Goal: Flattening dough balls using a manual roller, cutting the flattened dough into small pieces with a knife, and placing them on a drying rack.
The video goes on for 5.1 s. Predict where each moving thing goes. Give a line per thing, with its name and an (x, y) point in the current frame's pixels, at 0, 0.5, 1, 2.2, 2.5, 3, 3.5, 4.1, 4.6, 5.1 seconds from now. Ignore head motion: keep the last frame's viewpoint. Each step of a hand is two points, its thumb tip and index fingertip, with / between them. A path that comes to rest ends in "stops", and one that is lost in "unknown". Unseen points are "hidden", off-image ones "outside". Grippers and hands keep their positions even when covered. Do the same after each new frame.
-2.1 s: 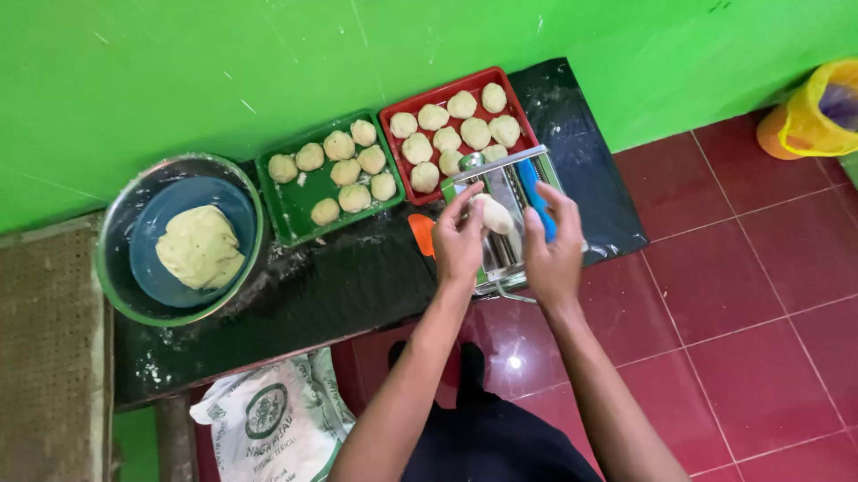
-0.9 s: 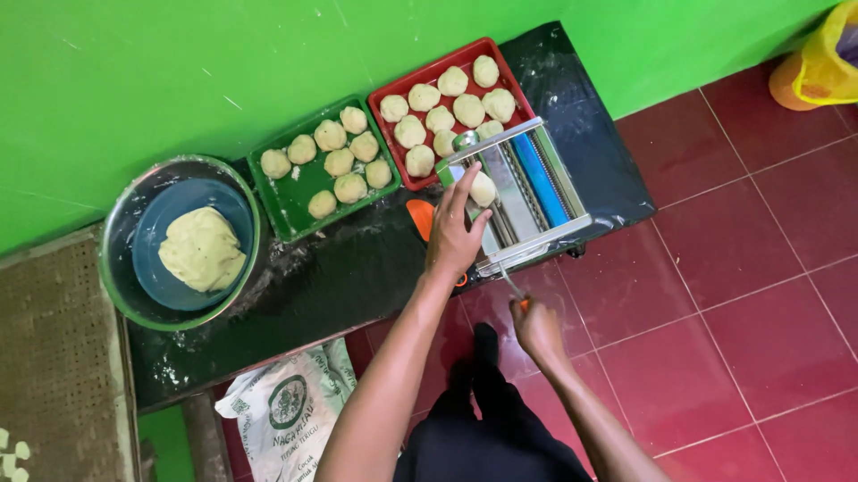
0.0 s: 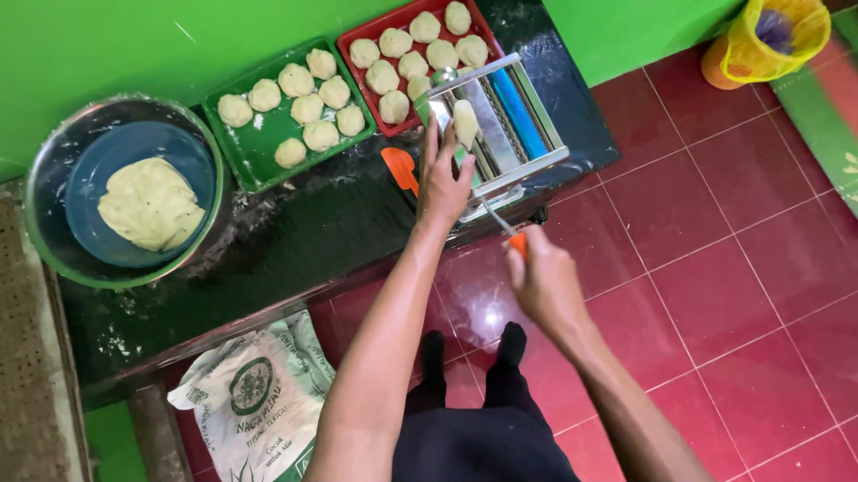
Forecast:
pasta roller crank with orange handle: (517, 245) (546, 229) (471, 264) (535, 238) (489, 257) (448, 278) (514, 253) (553, 231) (474, 269) (465, 273)
right hand: (505, 251)/(514, 246) (537, 239)/(543, 235) (460, 275)/(464, 273) (524, 248)/(532, 246) (477, 266)/(486, 264) (441, 283)/(442, 283) (505, 262)/(512, 260) (541, 238)/(552, 238) (460, 278)/(467, 278) (460, 279)/(464, 288)

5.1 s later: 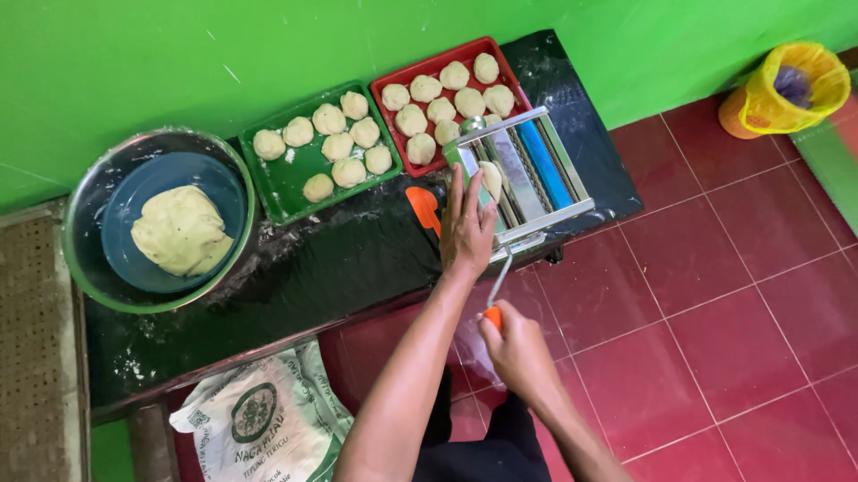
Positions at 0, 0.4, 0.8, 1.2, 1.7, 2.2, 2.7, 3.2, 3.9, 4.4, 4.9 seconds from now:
piece of pale dough: (491, 179) (494, 180) (493, 180) (490, 180) (489, 183) (491, 180) (486, 187) (473, 188) (482, 192) (468, 200) (456, 206)
pasta roller crank with orange handle: (492, 317) (571, 290) (573, 277) (510, 300) (475, 323) (558, 296) (553, 287) (476, 315) (509, 316) (571, 291) (542, 297)
left hand: (492, 204)/(479, 170) (494, 202)/(482, 175) (492, 201)/(489, 183) (489, 198)/(479, 176) (493, 201)/(457, 163) (498, 201)/(448, 173) (492, 197)/(447, 174) (483, 193)/(436, 168) (443, 195)/(477, 187) (440, 194)/(475, 195) (471, 209)/(471, 205)
right hand: (484, 321)/(487, 330) (554, 293)/(563, 293) (559, 282)/(568, 281) (499, 309)/(506, 305) (464, 328)/(471, 333) (543, 302)/(543, 301) (541, 293)/(554, 283) (463, 325)/(468, 322) (500, 318)/(503, 327) (555, 295)/(560, 298) (529, 301)/(538, 299)

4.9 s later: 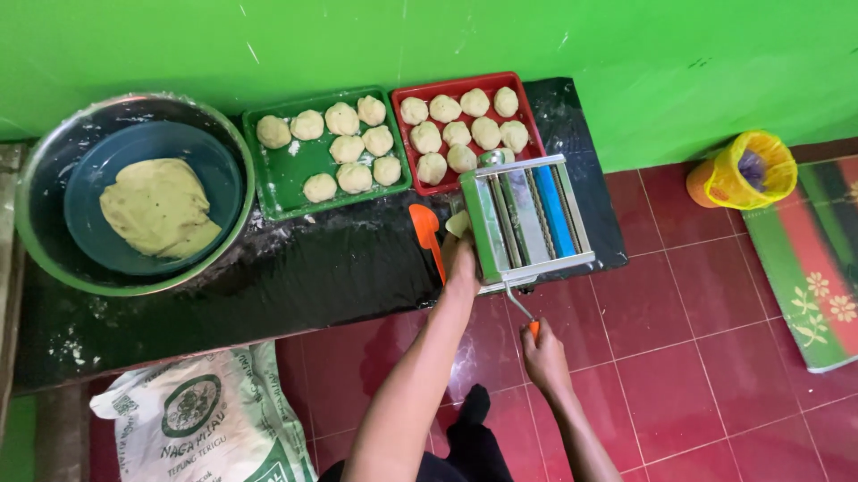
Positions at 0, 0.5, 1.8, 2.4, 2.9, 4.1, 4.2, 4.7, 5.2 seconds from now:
piece of pale dough: (459, 224) (430, 236) (324, 274) (324, 276) (323, 276) (335, 267) (336, 266) stops
pasta roller crank with orange handle: (534, 328) (535, 330) (515, 342) stops
left hand: (474, 229)/(473, 224) (405, 233)/(400, 231) (284, 288)/(281, 283) (275, 291)/(276, 283) (273, 290)/(273, 283) (281, 289)/(269, 274) (289, 286)/(280, 269) (337, 304)/(304, 274) (322, 295)/(305, 273)
right hand: (520, 331)/(526, 329) (523, 330)/(529, 328) (358, 277)/(343, 255) (373, 265)/(373, 258) (371, 280)/(365, 266) (399, 264)/(395, 251) stops

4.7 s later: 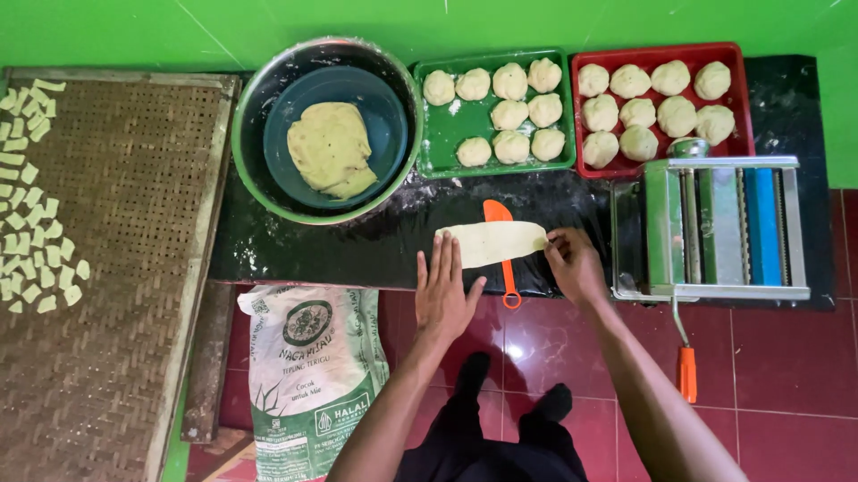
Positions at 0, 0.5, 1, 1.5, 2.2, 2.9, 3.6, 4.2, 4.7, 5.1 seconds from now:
piece of pale dough: (492, 242) (489, 243) (491, 246) (475, 240) (476, 242) (470, 247) (460, 240) (469, 245) (475, 252) (478, 255)
pasta roller crank with orange handle: (688, 372) (688, 372) (688, 372) (688, 372) (688, 372) (688, 372) (688, 372) (688, 372) (688, 372) (699, 388)
orange plastic spatula: (505, 264) (505, 264) (505, 264) (505, 264) (505, 264) (505, 264) (498, 251) (528, 239) (557, 243) (557, 243)
left hand: (483, 278)/(456, 241) (467, 265)/(453, 238) (471, 269)/(453, 238) (483, 279)/(473, 250) (517, 286)/(504, 241) (500, 276)/(499, 246) (494, 231)/(488, 223) (495, 241)/(492, 233) (522, 256)/(505, 239) (519, 258)/(517, 254)
right hand: (549, 248)/(548, 239) (544, 248)/(547, 241) (549, 246)/(548, 244) (492, 255)/(496, 247) (507, 260)/(512, 228) (509, 249)/(514, 241) (501, 253)/(493, 235) (535, 260)/(537, 254) (580, 311)/(584, 294) (691, 378)/(695, 363)

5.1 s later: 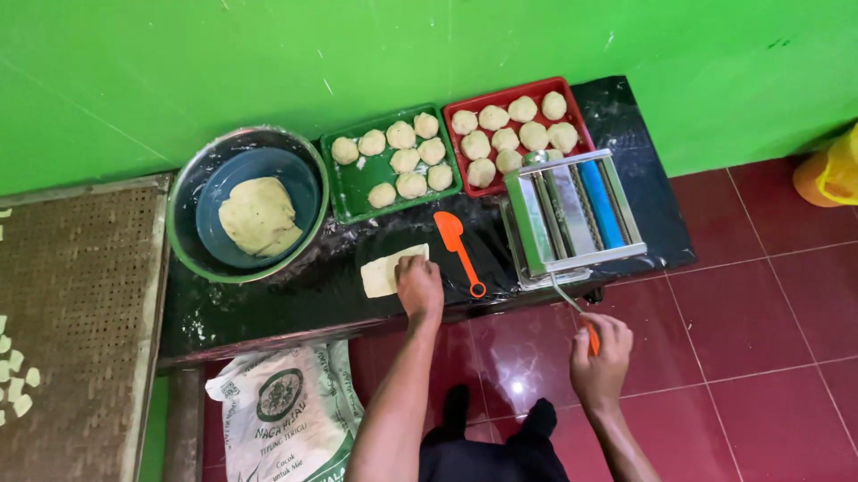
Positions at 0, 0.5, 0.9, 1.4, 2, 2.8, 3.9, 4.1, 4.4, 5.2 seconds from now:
piece of pale dough: (393, 270) (393, 251) (491, 241) (586, 225) (594, 230) (592, 230) (583, 225) (583, 224) (583, 225) (573, 223)
pasta roller crank with orange handle: (591, 339) (589, 322) (588, 321) (576, 327) (565, 329) (547, 354) (531, 328) (519, 340) (556, 348) (581, 315)
left hand: (428, 266)/(427, 263) (386, 257)/(397, 242) (483, 222)/(490, 207) (584, 201)/(598, 178) (594, 198)/(602, 180) (589, 201)/(597, 185) (575, 208)/(585, 187) (576, 209)/(584, 187) (574, 213)/(585, 192) (565, 216)/(569, 197)
right hand: (584, 332)/(584, 319) (573, 337)/(590, 315) (584, 338)/(591, 323) (575, 344)/(575, 333) (565, 346)/(567, 336) (546, 364)/(548, 363) (523, 346)/(531, 334) (510, 355)/(514, 337) (554, 359)/(561, 358) (575, 326)/(584, 312)

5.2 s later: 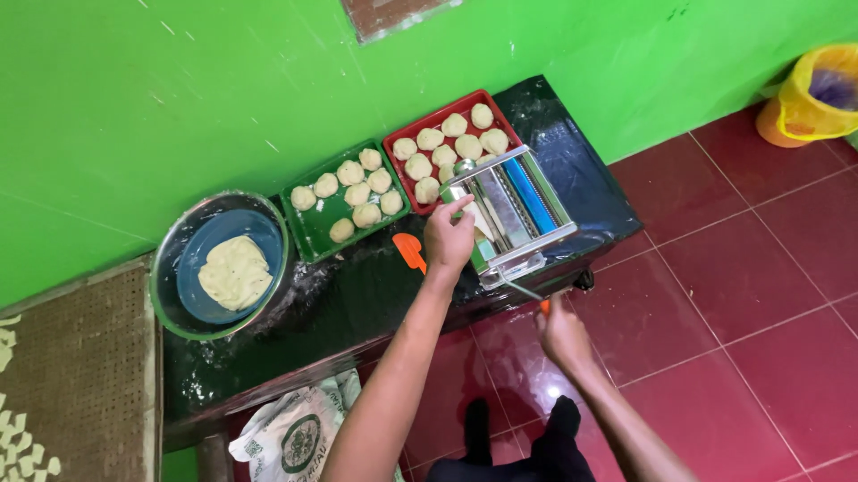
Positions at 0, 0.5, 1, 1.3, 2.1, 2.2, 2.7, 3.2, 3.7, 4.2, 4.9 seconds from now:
piece of pale dough: (479, 221) (481, 221) (482, 220) (479, 220) (485, 221) (486, 220) (488, 223) (491, 223) hidden hidden (459, 229)
pasta roller crank with orange handle: (544, 307) (472, 342) (551, 309) (572, 300) (489, 340) (477, 343) (520, 325) (580, 298) (503, 327) (473, 335) (571, 297)
left hand: (468, 217)/(471, 199) (470, 222)/(472, 205) (475, 220)/(478, 207) (476, 218)/(478, 198) (473, 226)/(475, 218) (472, 224)/(475, 216) (448, 218)/(476, 215) (444, 209)/(471, 210) (438, 207)/(475, 208) (433, 216)/(480, 215) (468, 232)/(473, 227)
right hand: (535, 318)/(544, 303) (466, 350)/(474, 350) (537, 321)/(539, 310) (559, 307)/(563, 300) (484, 349)/(483, 344) (469, 349)/(476, 350) (507, 328)/(511, 333) (567, 303)/(578, 303) (486, 334)/(496, 323) (460, 341)/(471, 347) (556, 298)/(563, 307)

